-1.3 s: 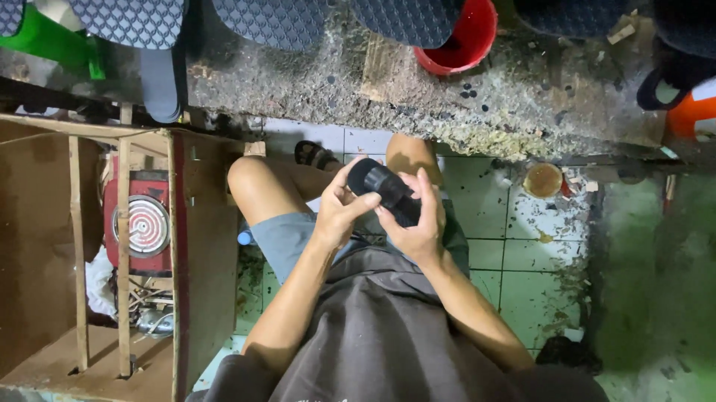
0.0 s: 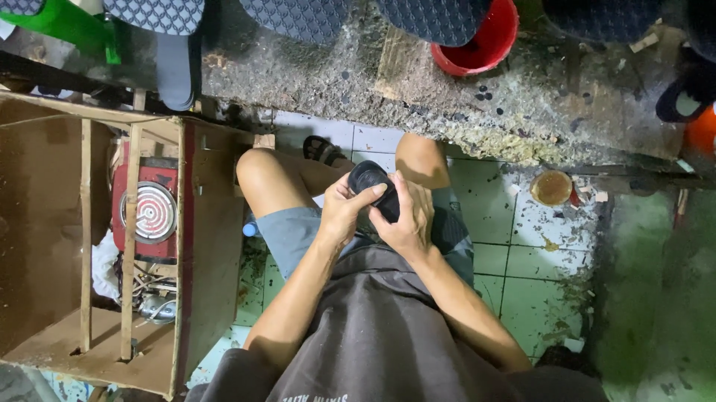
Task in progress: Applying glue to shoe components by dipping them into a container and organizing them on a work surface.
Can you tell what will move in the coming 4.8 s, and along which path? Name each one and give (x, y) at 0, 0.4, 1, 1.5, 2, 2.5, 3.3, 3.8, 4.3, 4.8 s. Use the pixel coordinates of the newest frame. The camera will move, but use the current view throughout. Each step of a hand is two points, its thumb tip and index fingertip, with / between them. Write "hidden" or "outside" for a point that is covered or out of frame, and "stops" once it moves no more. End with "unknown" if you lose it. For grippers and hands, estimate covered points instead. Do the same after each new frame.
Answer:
black shoe sole piece: (375, 190) (375, 190) (376, 189) (380, 186) (377, 188) (376, 192) (553, 218) hidden hidden hidden
left hand: (384, 188)/(376, 179) (387, 186)/(379, 179) (384, 185)/(376, 180) (337, 156)/(366, 166) (383, 182)/(375, 177) (383, 187)/(372, 182) (514, 202)/(505, 160) (455, 253)/(457, 247) (385, 225)/(387, 219) (409, 211)/(393, 238)
right hand: (375, 199)/(397, 172) (376, 200)/(400, 175) (376, 198)/(396, 174) (374, 203)/(412, 163) (376, 197)/(405, 171) (372, 198)/(399, 175) (502, 234)/(623, 182) unknown

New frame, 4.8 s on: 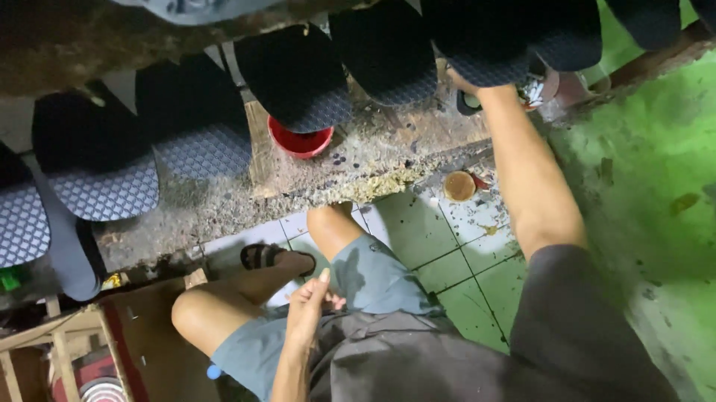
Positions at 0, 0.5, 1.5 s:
black heel piece with pale green center: hidden (311, 255) (273, 268)
left hand: (327, 272)/(326, 301) (307, 266)/(305, 239) (302, 273)/(254, 270)
right hand: (436, 64)/(448, 31) (315, 276)/(314, 204) (317, 279)/(291, 270)

